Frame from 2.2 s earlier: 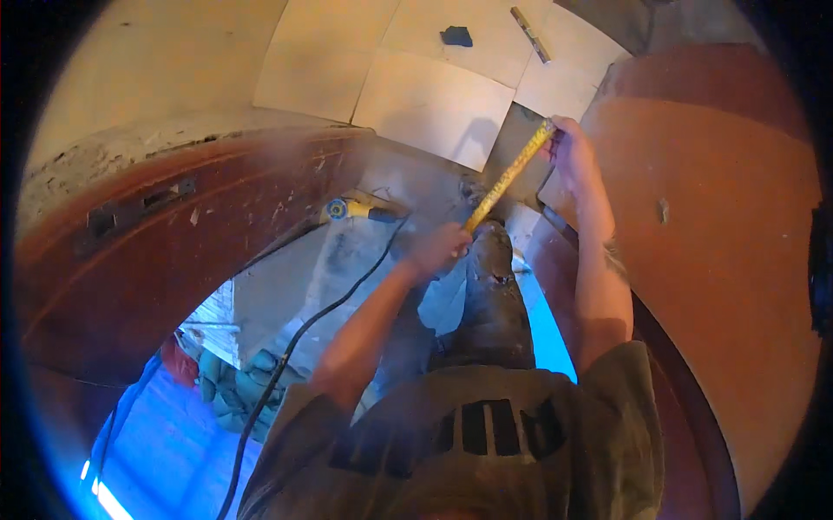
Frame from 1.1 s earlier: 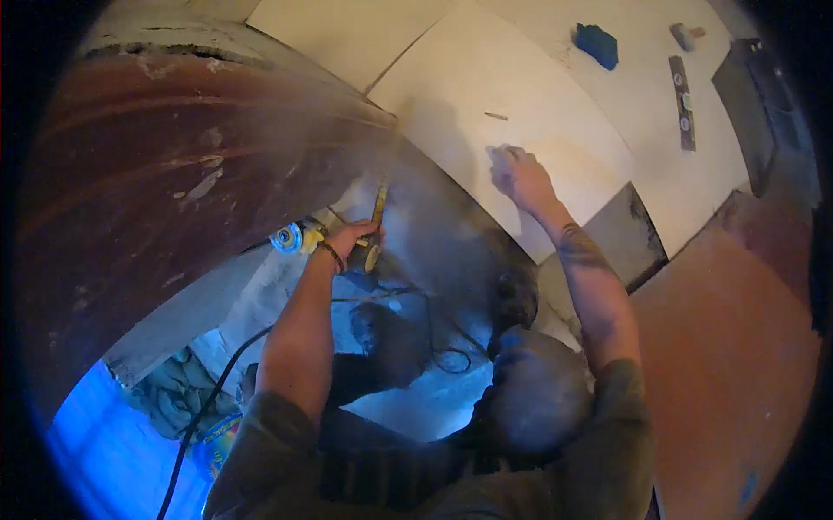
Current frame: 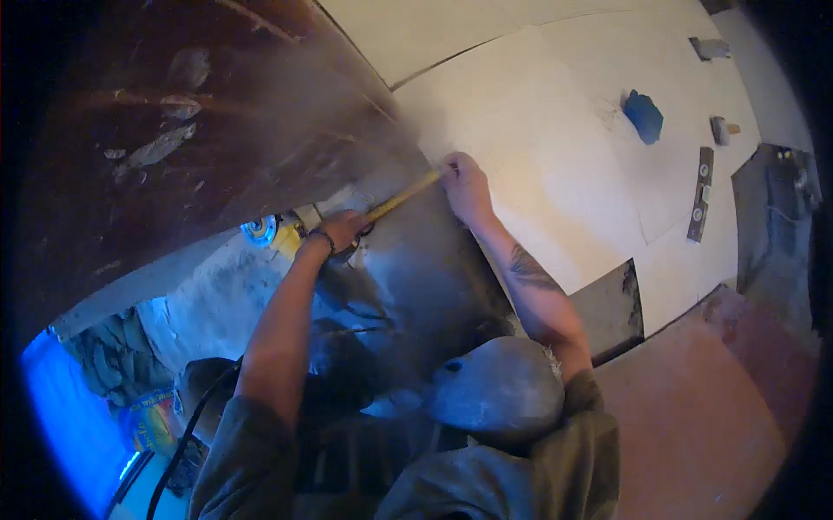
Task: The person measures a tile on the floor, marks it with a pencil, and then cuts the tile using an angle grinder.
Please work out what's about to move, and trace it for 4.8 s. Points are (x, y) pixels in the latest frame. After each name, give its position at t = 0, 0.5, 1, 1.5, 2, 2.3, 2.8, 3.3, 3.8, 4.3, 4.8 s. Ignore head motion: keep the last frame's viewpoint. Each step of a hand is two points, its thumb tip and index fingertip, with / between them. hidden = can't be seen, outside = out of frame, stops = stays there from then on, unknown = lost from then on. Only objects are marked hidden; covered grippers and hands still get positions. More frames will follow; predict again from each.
yellow tape measure: (354, 238) (358, 217) (353, 218) (353, 226) (353, 223) (357, 220) (375, 250) (368, 250) (406, 248) (397, 259) (393, 255)
short pencil: (445, 166) (459, 157) (463, 165) (457, 165) (453, 173) (475, 190) (508, 218) (533, 218) hidden hidden hidden
left hand: (364, 227)/(360, 228) (350, 216)/(353, 212) (349, 210)/(346, 212) (352, 216)/(354, 212) (353, 217)/(356, 210) (367, 209)/(363, 212) (394, 230)/(390, 242) (389, 221)/(385, 232) (431, 216)/(431, 226) (427, 236)/(424, 248) (418, 232)/(417, 245)
right hand: (447, 163)/(449, 159) (465, 163)/(464, 156) (454, 168)/(456, 154) (459, 171)/(458, 162) (455, 177)/(452, 167) (462, 178)/(460, 165) (497, 212)/(493, 202) (528, 209)/(522, 210) (580, 298)/(571, 301) (575, 288)/(566, 285) (502, 292)/(494, 289)

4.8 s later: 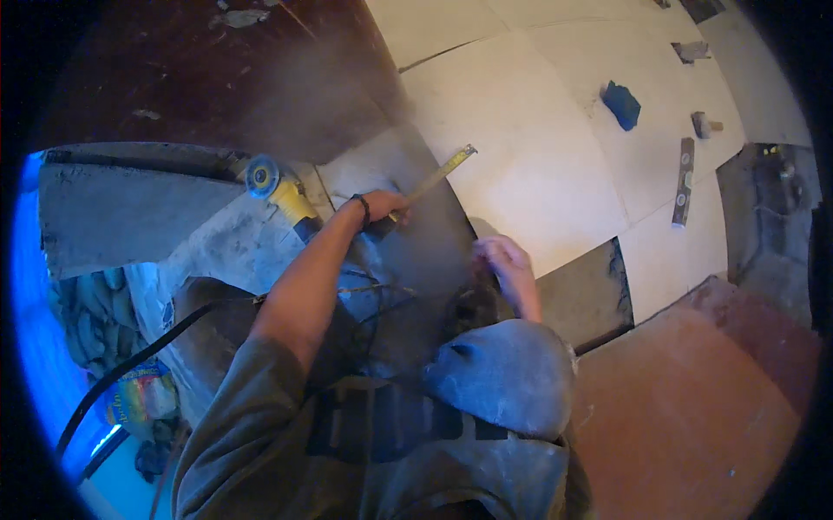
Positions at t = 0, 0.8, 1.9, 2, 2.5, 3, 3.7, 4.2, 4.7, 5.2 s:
yellow tape measure: (384, 224) (424, 215) (439, 215) (445, 211) (457, 186) (454, 186) (465, 202) (496, 280) outside (254, 514)
large white notched tile: (517, 156) (517, 156) (517, 156) (517, 156) (517, 155) (519, 157) (538, 164) (623, 242) outside outside
left hand: (409, 202)/(407, 216) (424, 221)/(417, 230) (440, 216)/(433, 230) (447, 212)/(443, 226) (463, 184)/(464, 187) (454, 178)/(456, 182) (473, 187)/(478, 180) (518, 228)/(521, 252) (401, 510)/outside (262, 492)/(274, 504)
right hand: (486, 250)/(478, 250) (322, 324)/(313, 317) (335, 320)/(325, 309) (348, 320)/(339, 311) (586, 264)/(580, 259) (569, 260)/(560, 258) (597, 265)/(587, 263) (669, 397)/(659, 392) unknown

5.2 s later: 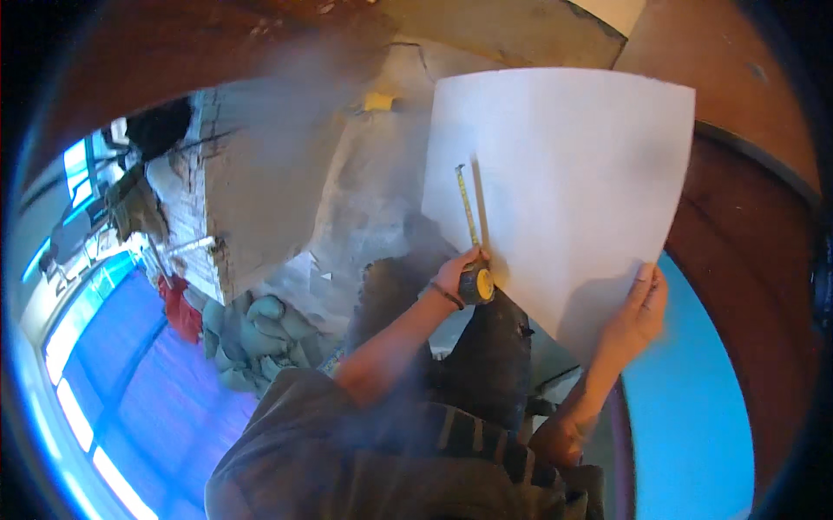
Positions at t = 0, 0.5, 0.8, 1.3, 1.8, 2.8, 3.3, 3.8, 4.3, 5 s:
yellow tape measure: (478, 283) (404, 303) (406, 281) (412, 268) (371, 282) (380, 271) (384, 268) (381, 272) (377, 272) (373, 271)
large white notched tile: (560, 195) (437, 239) (425, 214) (422, 207) (429, 181) (407, 199) stops
left hand: (475, 249)/(487, 257) (398, 279)/(405, 285) (396, 258)/(403, 260) (399, 251)/(406, 252) (370, 264)/(376, 270) (374, 255)/(379, 261) (377, 254)/(379, 258) (374, 253)/(377, 253) (368, 253)/(371, 253) (365, 253)/(367, 253)
right hand: (646, 269)/(646, 265) (496, 274)/(502, 272) (480, 244)/(486, 245) (499, 225)/(499, 226) (500, 221)/(504, 218) (456, 224)/(462, 218) (370, 226)/(372, 220) (372, 224)/(372, 220) (369, 225)/(371, 221) (382, 254)/(383, 251)

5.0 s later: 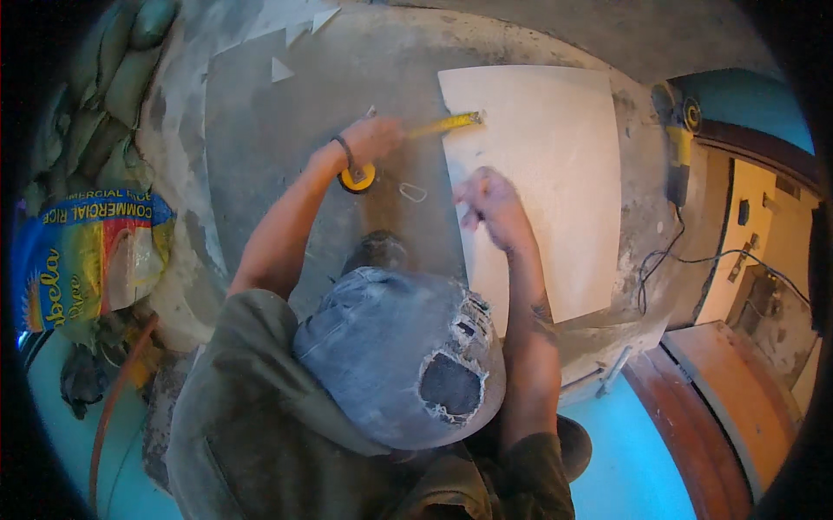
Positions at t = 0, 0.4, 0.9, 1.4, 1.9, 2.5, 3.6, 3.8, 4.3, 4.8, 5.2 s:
yellow tape measure: (358, 175) (358, 174) (364, 168) (363, 184) (362, 189) (353, 195) stops
short pencil: hidden hidden hidden (528, 174) (526, 168) (517, 169) (476, 143) stops
left hand: (406, 142)/(394, 145) (407, 139)/(395, 145) (413, 140)/(404, 144) (396, 163)/(401, 160) (413, 156)/(399, 162) (402, 158)/(389, 166) (396, 164)/(380, 172) stops
right hand: (467, 195)/(473, 194) (416, 249)/(437, 241) (406, 243)/(420, 246) (550, 158)/(529, 161) (522, 160)/(513, 160) (511, 165)/(510, 161) (480, 146)/(480, 136) stops

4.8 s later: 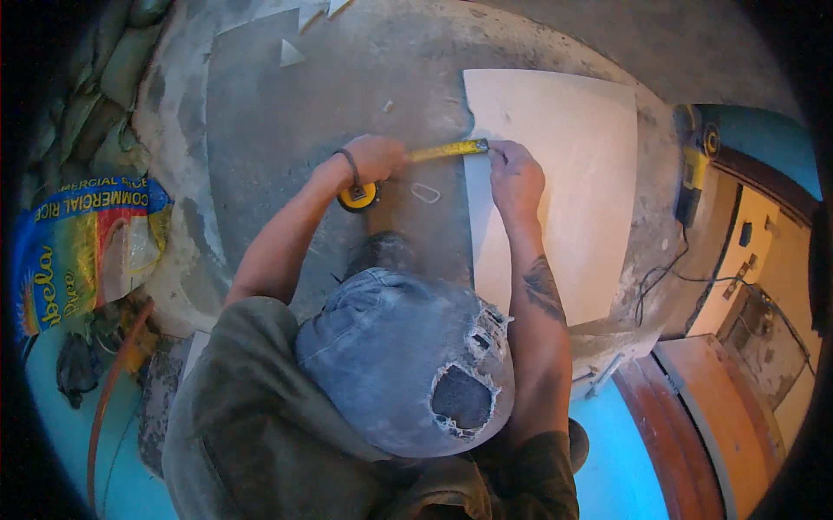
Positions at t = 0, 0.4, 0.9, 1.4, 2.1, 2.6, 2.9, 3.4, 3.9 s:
yellow tape measure: (358, 194) (359, 193) (341, 202) (364, 211) (337, 162) (341, 129) (350, 126) (362, 94) (369, 101)
short pencil: (493, 149) (493, 149) (506, 150) (525, 180) (515, 184) hidden hidden hidden hidden
left hand: (410, 164)/(393, 168) (410, 161)/(397, 165) (376, 150)/(371, 166) (401, 157)/(393, 174) (335, 103)/(340, 114) (351, 87)/(346, 86) (371, 116)/(346, 80) (375, 101)/(359, 59) (420, 18)/outside
right hand: (497, 153)/(495, 145) (497, 148)/(497, 142) (512, 157)/(512, 150) (529, 188)/(533, 184) (518, 196)/(522, 191) (608, 325)/(611, 315) (548, 329)/(552, 322) (560, 341)/(563, 338) (568, 387)/(560, 390)

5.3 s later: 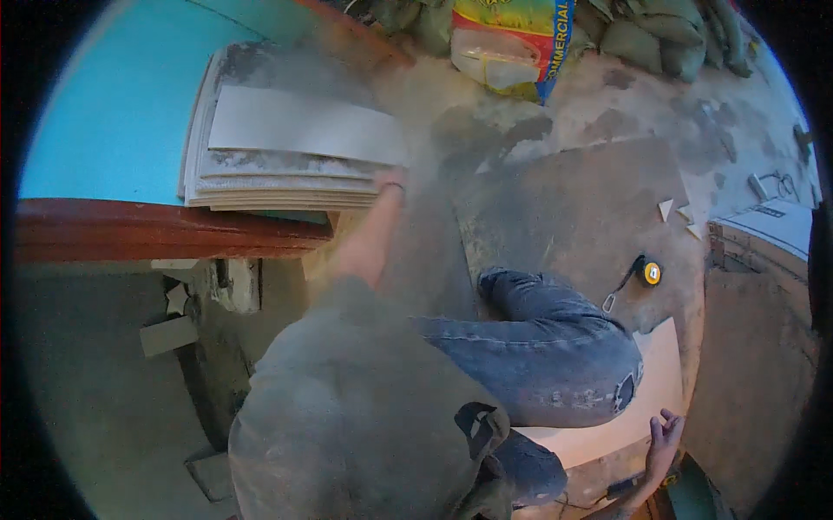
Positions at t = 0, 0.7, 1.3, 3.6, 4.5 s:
short pencil: hidden (616, 438) (671, 345) hidden hidden
narrow white tile strip: (306, 127) (301, 131) (474, 130) (700, 468) (599, 376)
left hand: (402, 165)/(394, 170) (315, 134)/(319, 136) (417, 124)/(428, 128) (765, 242)/(771, 232) (583, 300)/(570, 289)
right hand: (656, 423)/(665, 418) (607, 436)/(615, 439) (663, 340)/(660, 346) unknown

